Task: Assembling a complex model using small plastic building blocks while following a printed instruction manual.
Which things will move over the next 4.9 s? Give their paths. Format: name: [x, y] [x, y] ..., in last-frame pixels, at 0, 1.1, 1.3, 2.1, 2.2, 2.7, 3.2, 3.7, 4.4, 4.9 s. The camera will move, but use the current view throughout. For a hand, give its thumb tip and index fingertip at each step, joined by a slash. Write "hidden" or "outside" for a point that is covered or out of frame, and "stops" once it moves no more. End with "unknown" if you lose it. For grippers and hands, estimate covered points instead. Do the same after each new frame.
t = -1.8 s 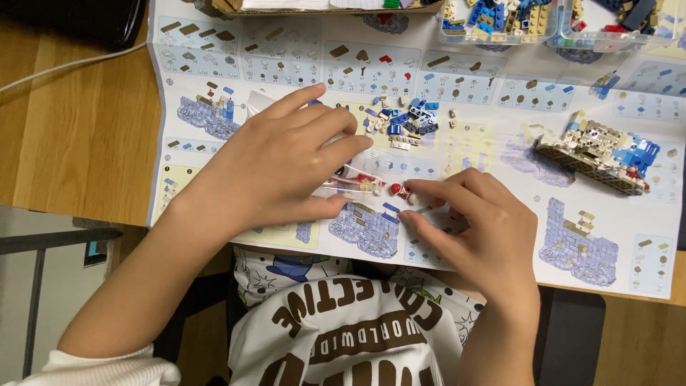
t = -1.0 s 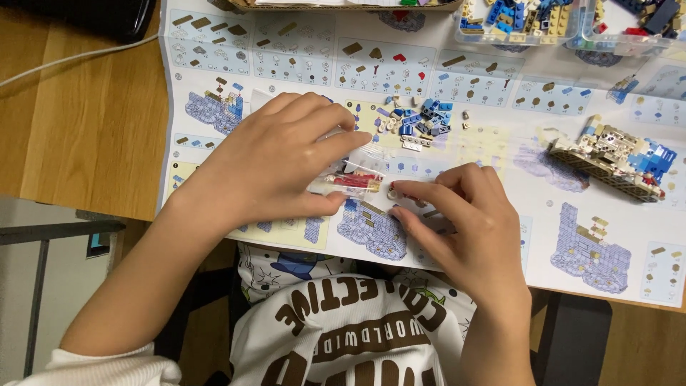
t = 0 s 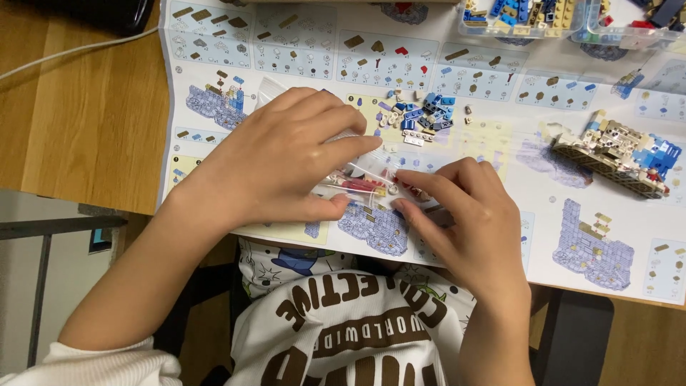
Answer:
clear plastic bag: [356, 172] [344, 164] [344, 165] [334, 160] [333, 160] [335, 163] [335, 164] [333, 163] [335, 167] [330, 168]
red rectangular plate: [359, 186] [359, 178] [357, 179] [345, 172] [344, 171] [353, 175] [353, 177] [353, 176] [355, 173] [366, 176]
black round piece: hidden hidden hidden hidden hidden [353, 164] [354, 165] [350, 164] [357, 163] [373, 167]
small tan plate: [379, 192] [377, 182] [374, 182] [376, 181] [377, 180] [378, 180] [380, 179] [380, 177] [380, 177] hidden
left hand: [343, 195]/[372, 143] [336, 190]/[358, 139] [336, 193]/[355, 139] [330, 186]/[352, 130] [330, 186]/[351, 129] [333, 178]/[355, 131] [329, 181]/[354, 134] [333, 190]/[359, 129] [324, 184]/[354, 121] [318, 189]/[350, 123]
right hand: [399, 199]/[400, 172] [589, 194]/[536, 161] [584, 195]/[535, 166] [380, 191]/[375, 173] [380, 190]/[377, 172] [383, 189]/[384, 173] [384, 190]/[386, 172] [390, 184]/[389, 167] [381, 191]/[383, 171] [377, 192]/[384, 167]

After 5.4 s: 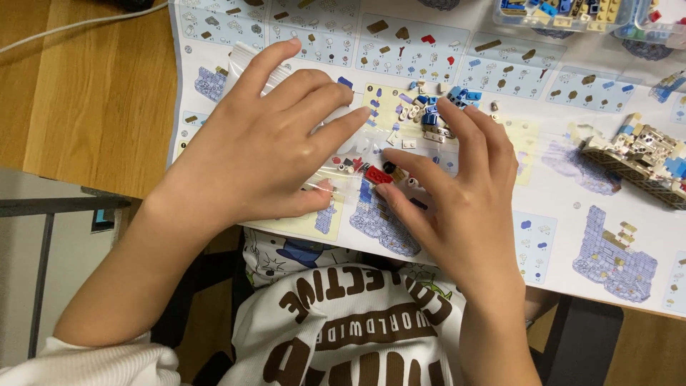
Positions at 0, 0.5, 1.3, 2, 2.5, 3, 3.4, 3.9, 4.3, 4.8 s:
clear plastic bag: [338, 160] [328, 154] [328, 151] [333, 153] [331, 153] [337, 152] [338, 150] [333, 148] [327, 146] [309, 138]
left hand: [325, 193]/[358, 112] [322, 184]/[352, 112] [326, 183]/[352, 116] [330, 190]/[363, 117] [329, 186]/[356, 118] [338, 184]/[364, 111] [332, 182]/[365, 111] [331, 180]/[358, 111] [327, 179]/[351, 111] [315, 180]/[332, 84]
right hand: [380, 184]/[387, 157] [384, 181]/[387, 162] [380, 182]/[381, 165] [378, 175]/[382, 164] [384, 172]/[387, 168] [373, 176]/[384, 163] [395, 164]/[386, 163] [379, 170]/[377, 161] [412, 161]/[401, 148] [382, 172]/[388, 167]

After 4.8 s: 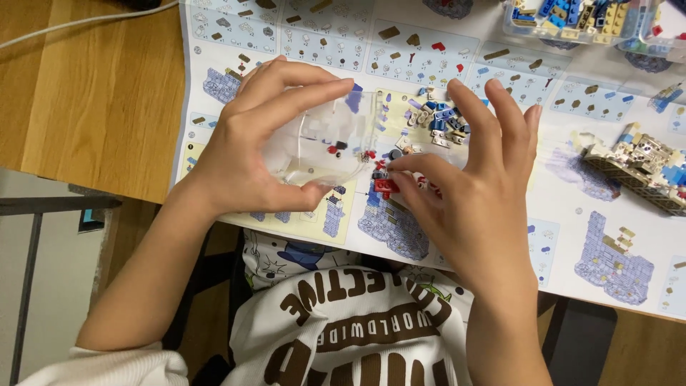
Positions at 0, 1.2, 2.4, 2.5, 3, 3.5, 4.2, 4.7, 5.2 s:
clear plastic bag: [319, 139] [328, 137] [327, 144] [327, 144] [326, 145] [328, 144] [327, 143] [329, 143] [334, 145]
left hand: [324, 182]/[345, 87] [336, 182]/[346, 86] [335, 185]/[347, 91] [335, 185]/[347, 91] [335, 185]/[347, 91] [338, 186]/[348, 90] [338, 184]/[350, 92] [343, 184]/[350, 92] [348, 177]/[358, 98]
right hand: [390, 174]/[396, 170] [531, 129]/[536, 121] [530, 128]/[532, 113] [529, 130]/[531, 115] [524, 127]/[532, 114] [465, 152]/[467, 133] [433, 154]/[408, 142] [415, 144]/[424, 126] [416, 140]/[422, 129]

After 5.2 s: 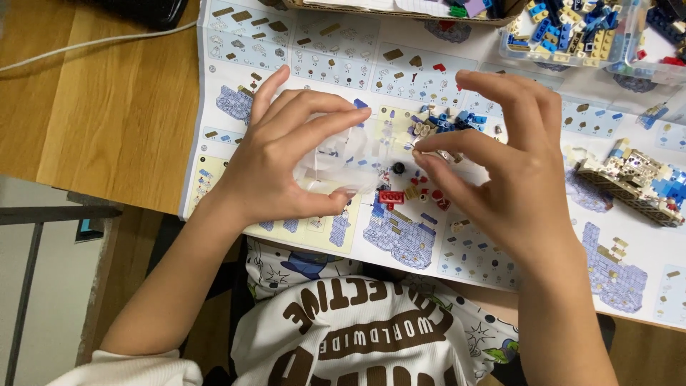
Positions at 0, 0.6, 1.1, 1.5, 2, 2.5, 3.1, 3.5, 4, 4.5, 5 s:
clear plastic bag: [341, 158] [359, 160] [347, 156] [355, 151] [370, 157] [338, 143] [356, 141] [353, 149] [363, 153] [373, 162] [350, 149]
black round piece: [398, 167] [398, 167] [399, 164] [418, 153] [397, 163] hidden hidden hidden hidden hidden hidden
small tan plate: [411, 193] [411, 193] [411, 193] [411, 193] [411, 193] [411, 193] [415, 189] [411, 193] [418, 163] [384, 165] hidden
left hand: [354, 188]/[363, 114] [368, 199]/[374, 115] [359, 188]/[370, 114] [363, 185]/[377, 111] [378, 191]/[396, 110] [340, 168]/[369, 101] [362, 168]/[384, 127] [360, 163]/[370, 133] [361, 165]/[373, 135] [377, 182]/[390, 143] [352, 161]/[360, 129]
right hand: [419, 153]/[424, 143] [425, 156]/[429, 149] [400, 174]/[413, 159] [421, 159]/[428, 147] [418, 165]/[430, 147] [416, 207]/[414, 184] [422, 188]/[427, 179] [410, 206]/[414, 189] [426, 172]/[420, 156] [412, 170]/[415, 143] [402, 218]/[402, 191]

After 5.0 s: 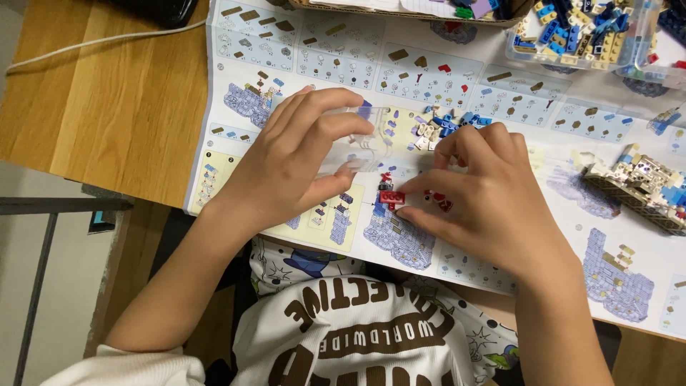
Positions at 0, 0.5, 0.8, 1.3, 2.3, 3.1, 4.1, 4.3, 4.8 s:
clear plastic bag: [352, 148] [357, 153] [375, 162] [359, 156] [351, 155] [364, 164] [362, 159] [366, 164] [363, 159]
red rectangular plate: [392, 197] [415, 175] [385, 170] hidden hidden hidden hidden hidden hidden
tiny red clip piece: [386, 177] [386, 177] [386, 177] [386, 177] hidden hidden [403, 165] [402, 162] hidden
left hand: [353, 160]/[361, 128] [358, 170]/[372, 142] [372, 184]/[390, 157] [361, 171]/[373, 143] [348, 172]/[358, 139] [363, 188]/[377, 149] [359, 173]/[373, 141] [368, 183]/[382, 145] [358, 178]/[373, 141]
right hand: [402, 218]/[403, 191] [426, 184]/[427, 170] [415, 181]/[426, 166] [396, 215]/[401, 191] [383, 195]/[387, 172] [396, 177]/[407, 151] [404, 166]/[412, 153] [401, 165]/[409, 148] [396, 190]/[407, 175]

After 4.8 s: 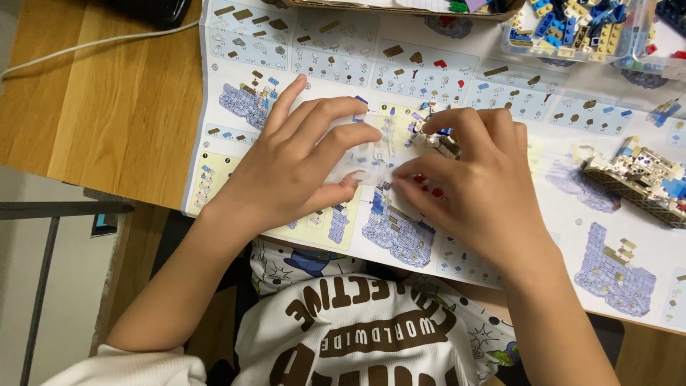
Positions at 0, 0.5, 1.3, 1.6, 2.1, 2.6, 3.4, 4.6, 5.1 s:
clear plastic bag: [359, 155] [374, 166] [369, 157] [370, 157] [372, 158] [372, 157] [376, 158] [371, 158] [387, 166]
left hand: [355, 175]/[369, 137] [379, 193]/[392, 144] [366, 180]/[380, 135] [367, 182]/[381, 137] [368, 183]/[383, 137] [369, 182]/[383, 136] [370, 184]/[387, 139] [368, 183]/[383, 133] [384, 196]/[401, 140]
right hand: [394, 186]/[404, 171] [405, 176]/[406, 155] [411, 183]/[423, 170] [410, 183]/[422, 168] [413, 180]/[423, 173] [413, 183]/[425, 174] [425, 175]/[434, 166] [414, 176]/[422, 160] [448, 205]/[453, 175]

